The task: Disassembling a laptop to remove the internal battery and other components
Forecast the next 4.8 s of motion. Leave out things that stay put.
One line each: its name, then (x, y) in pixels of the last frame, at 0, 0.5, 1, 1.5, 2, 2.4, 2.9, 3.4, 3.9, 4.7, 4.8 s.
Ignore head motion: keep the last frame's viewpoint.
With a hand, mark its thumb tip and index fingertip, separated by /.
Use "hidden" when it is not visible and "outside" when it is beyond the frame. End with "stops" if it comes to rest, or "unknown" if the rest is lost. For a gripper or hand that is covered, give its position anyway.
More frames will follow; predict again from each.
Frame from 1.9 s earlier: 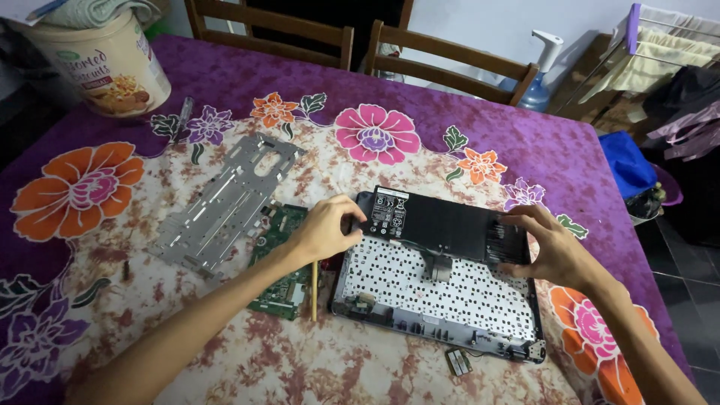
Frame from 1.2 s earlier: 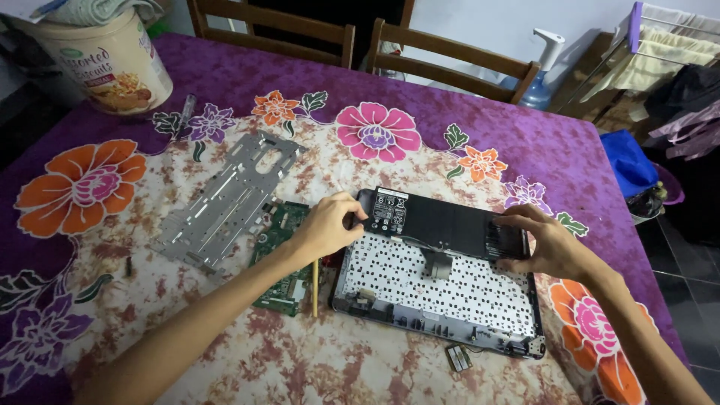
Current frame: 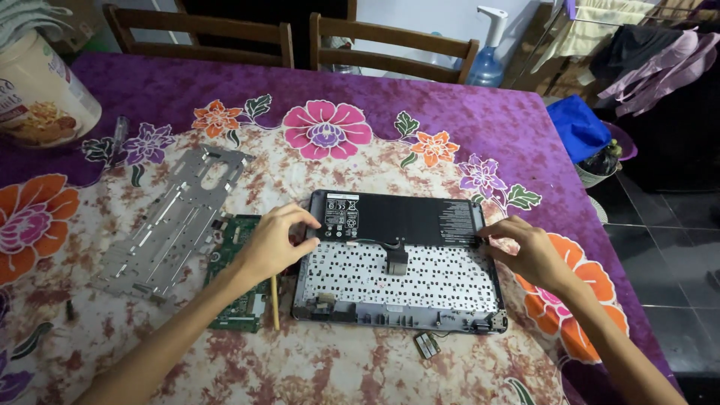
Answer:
black laptop battery: (399, 219) (399, 220) (402, 221) (403, 225) (406, 204) (416, 193) (396, 200) (377, 199) (427, 174) (455, 186) (440, 195)
left hand: (314, 242)/(317, 228) (314, 239)/(317, 230) (315, 245)/(316, 231) (316, 245)/(316, 231) (323, 249)/(322, 236) (327, 234)/(319, 213) (374, 235)/(364, 195) (355, 235)/(341, 195) (463, 250)/(430, 179) (400, 284)/(409, 257) (401, 287)/(409, 259)
right hand: (482, 250)/(478, 236) (477, 254)/(477, 239) (484, 254)/(485, 231) (485, 259)/(486, 227) (480, 209)/(480, 198) (496, 198)/(496, 186) (437, 313)/(414, 285) (439, 245)/(424, 236) (416, 171)/(418, 164) (442, 157)/(440, 157) (420, 168)/(425, 172)

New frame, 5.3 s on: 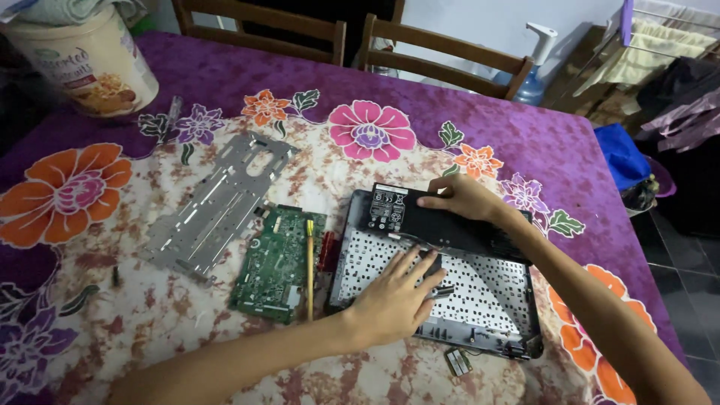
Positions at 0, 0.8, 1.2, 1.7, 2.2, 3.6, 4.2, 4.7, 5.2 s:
black laptop battery: (448, 223) (443, 226) (444, 227) (446, 226) (447, 230) (489, 217) (494, 214) stops
left hand: (435, 300)/(446, 271) (435, 302)/(445, 271) (435, 302)/(445, 270) (434, 303)/(444, 270) (435, 304)/(445, 270) (454, 314)/(448, 280) (450, 326)/(445, 280) (448, 347)/(446, 285) (444, 349)/(450, 295)
right hand: (419, 203)/(434, 208) (416, 205)/(427, 211) (415, 207)/(431, 213) (416, 205)/(429, 211) (422, 208)/(429, 210) (469, 187)/(464, 204) (475, 180)/(473, 195) (473, 169)/(473, 181) (474, 175)/(470, 202)

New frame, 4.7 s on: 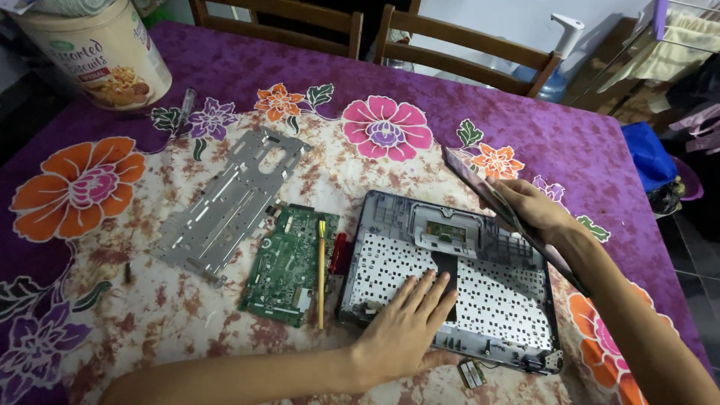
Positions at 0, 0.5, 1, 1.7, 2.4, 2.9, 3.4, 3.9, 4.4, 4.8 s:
black laptop battery: (513, 218) (518, 217) (532, 217) (527, 209) (529, 196) (518, 205) (519, 210) (536, 207) (528, 208) (502, 215)
left hand: (462, 359)/(461, 293) (458, 363)/(465, 304) (430, 295)/(438, 263) (456, 294)/(443, 275) (454, 308)/(453, 266) (452, 305)/(454, 269) (450, 298)/(452, 292) (460, 355)/(467, 333) stops
right hand: (493, 171)/(492, 184) (494, 178)/(487, 206) (508, 189)/(498, 211) (507, 167)/(502, 186) (514, 155)/(496, 177) (502, 165)/(505, 182) (511, 171)/(503, 187) (526, 171)/(508, 189) (529, 163)/(512, 176) (498, 183)/(486, 194)

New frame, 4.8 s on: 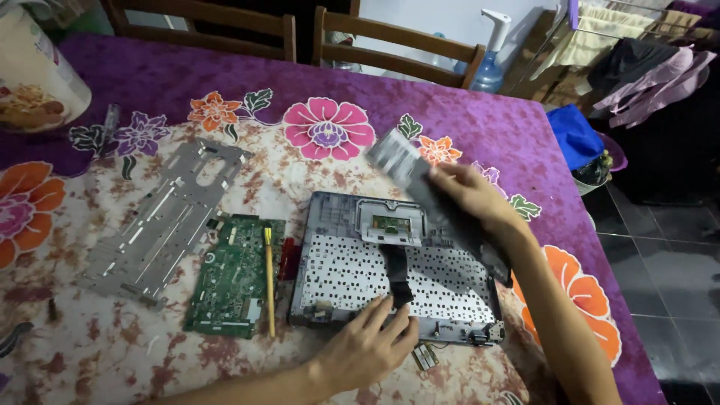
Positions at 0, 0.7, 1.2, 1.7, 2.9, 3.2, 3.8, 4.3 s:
black laptop battery: (439, 202) (392, 228) (393, 227) (393, 225) (415, 209) (419, 202) (417, 199) (396, 217)
right hand: (431, 173)/(423, 184) (385, 214)/(381, 197) (401, 259)/(376, 207) (401, 262)/(384, 202) (430, 245)/(422, 202) (439, 237)/(428, 196) (435, 228)/(428, 193) (413, 250)/(396, 208)

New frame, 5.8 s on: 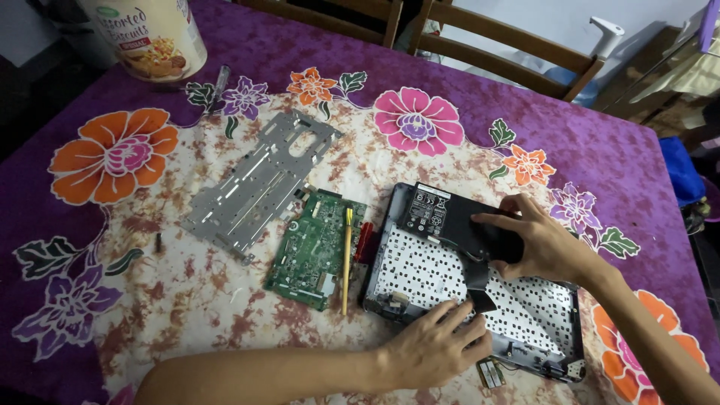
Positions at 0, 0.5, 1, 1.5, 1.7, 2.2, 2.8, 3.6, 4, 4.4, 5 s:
black laptop battery: (481, 231) (498, 237) (496, 220) (516, 214) (521, 215) (464, 170) (378, 134) (382, 148) (392, 172) (425, 187) (513, 205)
black ribbon cable: (477, 282) (477, 283) (476, 281) (490, 257) (490, 257) (490, 257) (490, 257) (476, 272) (481, 278) (493, 266) (493, 266)
left hand: (478, 350)/(487, 334) (478, 347)/(487, 336) (482, 356)/(489, 336) (481, 332)/(487, 323) (475, 259)/(473, 234) (434, 169)/(450, 186) (329, 143)/(347, 150) (334, 156)/(343, 167) (349, 172)/(344, 188) (392, 189)/(403, 197) (442, 201)/(437, 214)
right hand: (499, 271)/(472, 220) (508, 275)/(488, 223) (507, 260)/(490, 211) (525, 234)/(523, 201) (533, 232)/(521, 198) (477, 228)/(489, 160) (484, 216)/(495, 185) (440, 343)/(433, 293) (433, 355)/(421, 305) (581, 265)/(564, 250) (591, 244)/(585, 222)

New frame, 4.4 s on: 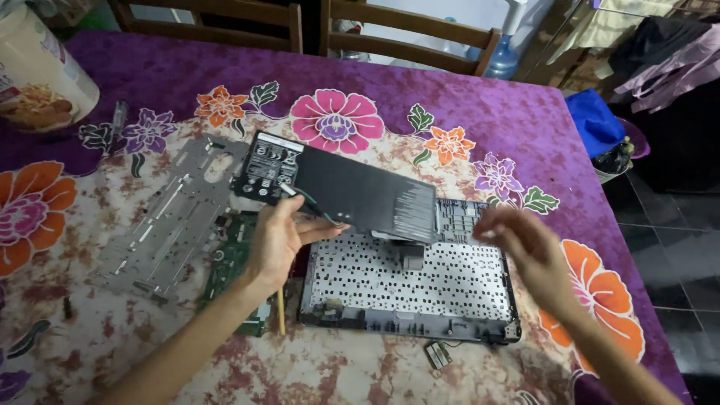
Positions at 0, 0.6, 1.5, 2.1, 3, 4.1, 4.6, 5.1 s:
black laptop battery: (338, 189) (426, 188) (419, 202) (417, 218) (412, 194) (410, 217) (412, 218) (423, 221)
left hand: (304, 197)/(318, 202) (353, 199)/(349, 214) (323, 214)/(328, 192) (322, 210)/(337, 195) (337, 197)/(346, 175) (314, 234)/(322, 224) (316, 230)/(325, 220) (316, 228)/(323, 218)
right hand: (494, 233)/(479, 221) (506, 209)/(500, 189) (499, 209)/(495, 192) (499, 210)/(497, 195) (496, 183)/(487, 168) (481, 222)/(482, 220) (489, 224)/(486, 205) (496, 231)/(497, 211)

